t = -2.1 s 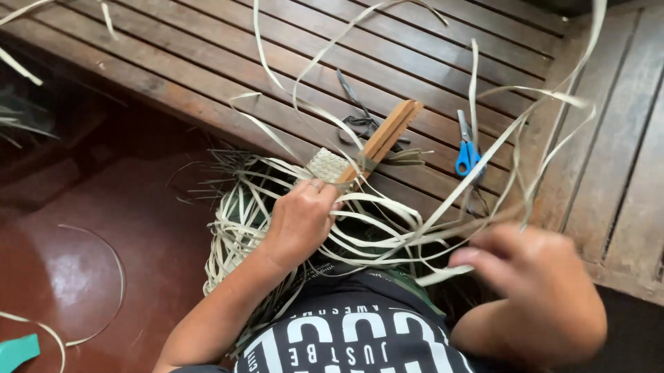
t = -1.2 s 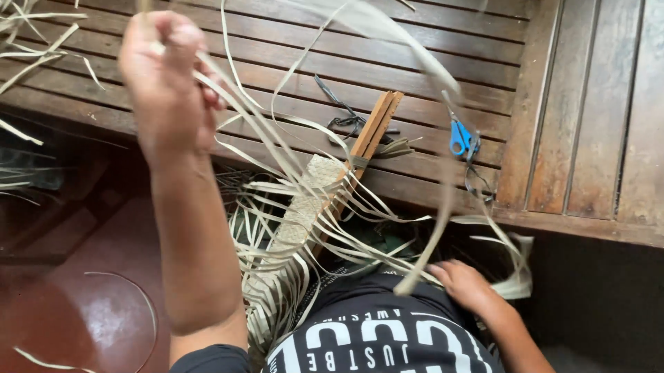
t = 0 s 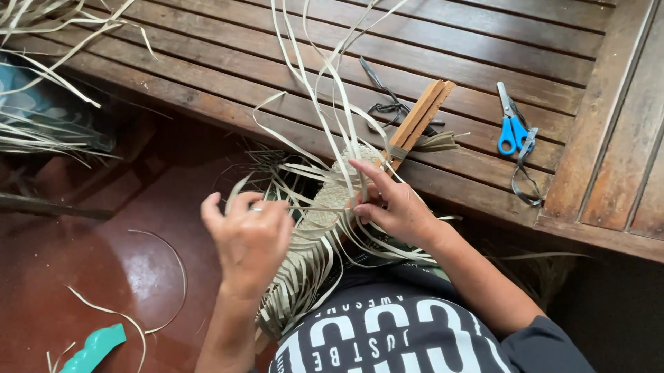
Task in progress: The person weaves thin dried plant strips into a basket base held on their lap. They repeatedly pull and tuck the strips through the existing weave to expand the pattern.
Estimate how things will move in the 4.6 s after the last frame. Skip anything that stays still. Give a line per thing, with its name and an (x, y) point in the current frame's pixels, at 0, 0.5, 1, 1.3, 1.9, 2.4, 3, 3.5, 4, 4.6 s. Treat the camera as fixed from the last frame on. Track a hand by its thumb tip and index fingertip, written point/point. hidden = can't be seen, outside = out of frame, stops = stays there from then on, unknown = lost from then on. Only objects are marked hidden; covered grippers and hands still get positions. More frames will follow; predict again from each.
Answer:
left hand: (280, 214)/(285, 211) (361, 212)/(349, 206) (374, 239)/(378, 240) (351, 219)/(365, 223) (214, 247)/(183, 220) (345, 196)/(339, 210) (204, 212)/(200, 212) (331, 200)/(327, 205) (352, 220)/(352, 223) (346, 210)/(345, 214)
right hand: (357, 211)/(353, 160) (391, 185)/(387, 182) (356, 181)/(365, 186) (356, 199)/(356, 195) (352, 198)/(353, 191) (356, 195)/(354, 194) (355, 194)/(354, 198) (363, 185)/(356, 183) (378, 199)/(373, 211) (404, 236)/(401, 228)

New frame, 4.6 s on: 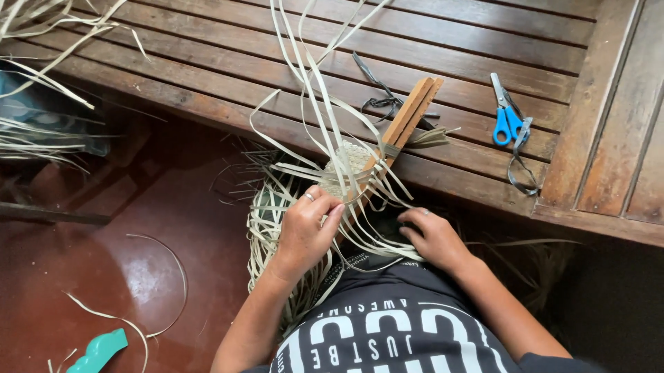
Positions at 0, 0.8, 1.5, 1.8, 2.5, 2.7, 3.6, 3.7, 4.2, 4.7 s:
woven basket base with loose plant strips: (326, 201) (332, 203) (340, 204) (341, 204) (326, 209) (331, 211) (342, 198) stops
long pale dried plant strip: hidden hidden (416, 113) (387, 89) (382, 63) outside (545, 204) (528, 206) (487, 111) (505, 149)
left hand: (342, 205)/(341, 208) (358, 209)/(358, 208) (361, 211)/(363, 209) (363, 208)/(361, 214) (361, 204)/(357, 210) (362, 204)/(359, 212) (355, 203)/(358, 200) (363, 206)/(362, 203) (356, 206)/(365, 199) (365, 200)/(363, 202)
right hand: (401, 229)/(398, 222) (444, 230)/(433, 222) (381, 225)/(396, 232) (379, 211)/(368, 204) (391, 47)/(395, 74) outside (386, 236)/(383, 237) (375, 239)/(373, 239) (362, 220)/(365, 221) (367, 224)/(364, 222)

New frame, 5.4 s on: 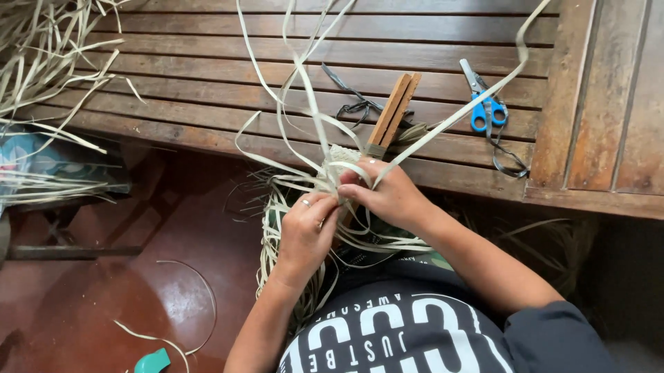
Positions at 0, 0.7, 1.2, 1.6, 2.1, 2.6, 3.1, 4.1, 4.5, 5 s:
long pale dried plant strip: (472, 106) (505, 159) (491, 122) (481, 91) (476, 108) (486, 100) (483, 98) (517, 118) (540, 129) (540, 129)
left hand: (342, 205)/(342, 204) (344, 202)/(345, 203) (343, 199)/(339, 204) (349, 195)/(347, 195) (346, 199)/(349, 195) (352, 196)/(347, 199) (348, 198)/(347, 202) (325, 144)/(315, 137) (224, 139)/(220, 135) (228, 170)/(157, 133)
right hand: (338, 190)/(347, 187) (369, 234)/(375, 233) (353, 211)/(355, 210) (366, 187)/(376, 179) (372, 221)/(376, 219) (360, 217)/(373, 220) (357, 191)/(360, 187) (433, 239)/(432, 243) (375, 194)/(374, 189) (340, 167)/(349, 176)

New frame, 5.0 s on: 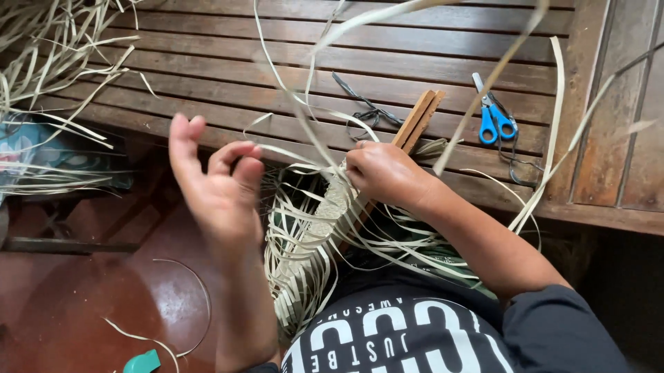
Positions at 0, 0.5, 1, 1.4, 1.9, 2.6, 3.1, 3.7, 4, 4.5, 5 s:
left hand: (251, 162)/(181, 123) (382, 243)/(388, 237) (350, 230)/(359, 220) (235, 283)/(236, 278) (343, 205)/(329, 185) (326, 206)/(326, 204) (256, 192)/(262, 171) (344, 213)/(342, 214) (347, 217)/(345, 218) (333, 212)/(330, 217) (342, 219)/(339, 220)
right hand: (350, 169)/(358, 179) (351, 194)/(365, 187) (358, 194)/(359, 193) (354, 185)/(355, 187) (352, 192)/(352, 193) (352, 192)/(354, 194) (351, 192)/(348, 195) (372, 201)/(367, 196) (373, 195)/(376, 199) (351, 210)/(335, 164) (347, 199)/(341, 166)

